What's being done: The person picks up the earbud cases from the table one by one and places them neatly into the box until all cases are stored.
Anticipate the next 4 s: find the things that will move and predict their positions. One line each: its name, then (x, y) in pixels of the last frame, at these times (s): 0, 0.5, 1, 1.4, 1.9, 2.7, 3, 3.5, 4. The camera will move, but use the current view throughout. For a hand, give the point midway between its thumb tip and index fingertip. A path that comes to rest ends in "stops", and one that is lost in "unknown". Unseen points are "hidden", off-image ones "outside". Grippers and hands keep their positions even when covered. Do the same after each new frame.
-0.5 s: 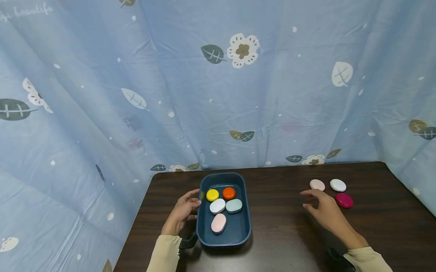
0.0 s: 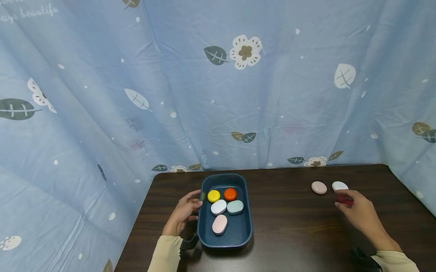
magenta round earbud case: (345, 202) (345, 202) (346, 202) (345, 201) (333, 199) (284, 197) (267, 198) (245, 203) (237, 208)
right hand: (339, 200) (354, 200) (351, 202) (347, 203) (332, 199) (281, 199) (263, 200) (241, 207) (232, 212)

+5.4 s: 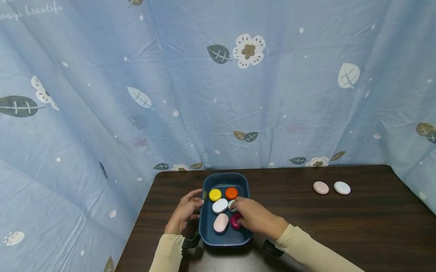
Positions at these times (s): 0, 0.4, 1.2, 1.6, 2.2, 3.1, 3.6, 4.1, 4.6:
pale pink round earbud case: (321, 187) (321, 187) (321, 187) (321, 187) (321, 187) (320, 186) (320, 187) (304, 185) (275, 190)
right hand: (233, 219) (242, 209) (297, 191) (315, 187) (321, 187) (320, 188) (320, 188) (302, 186) (273, 192)

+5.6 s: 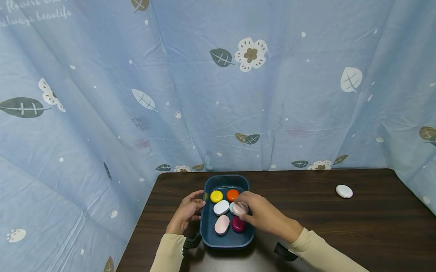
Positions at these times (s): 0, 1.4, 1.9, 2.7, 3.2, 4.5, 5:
pale pink round earbud case: (240, 209) (233, 233) (233, 238) stops
white round earbud case: (344, 191) (344, 191) (344, 191) (344, 191) (344, 191) (342, 191) (327, 189)
right hand: (236, 213) (229, 240) (231, 232) (311, 194) (336, 192) (343, 191) (325, 190)

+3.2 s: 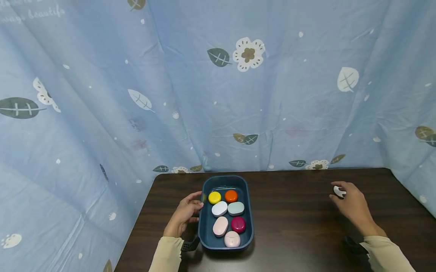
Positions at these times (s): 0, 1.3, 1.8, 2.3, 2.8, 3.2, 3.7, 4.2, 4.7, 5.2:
white round earbud case: (341, 191) (340, 191) (325, 189) (298, 190) (274, 195) (256, 202) (237, 211) (224, 222) (216, 230) (212, 235)
right hand: (334, 192) (341, 191) (324, 190) (295, 191) (270, 198) (253, 205) (232, 215) (218, 229) (210, 237) (205, 242)

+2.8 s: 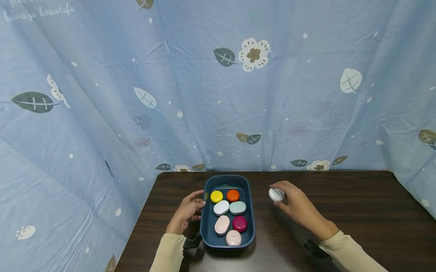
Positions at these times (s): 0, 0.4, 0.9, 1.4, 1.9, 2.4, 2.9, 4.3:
white round earbud case: (277, 194) (259, 200) (240, 209) (226, 220) (219, 228) (214, 233) (214, 237) (214, 237)
right hand: (273, 197) (255, 204) (235, 214) (221, 226) (212, 235) (207, 239) (208, 240) (279, 215)

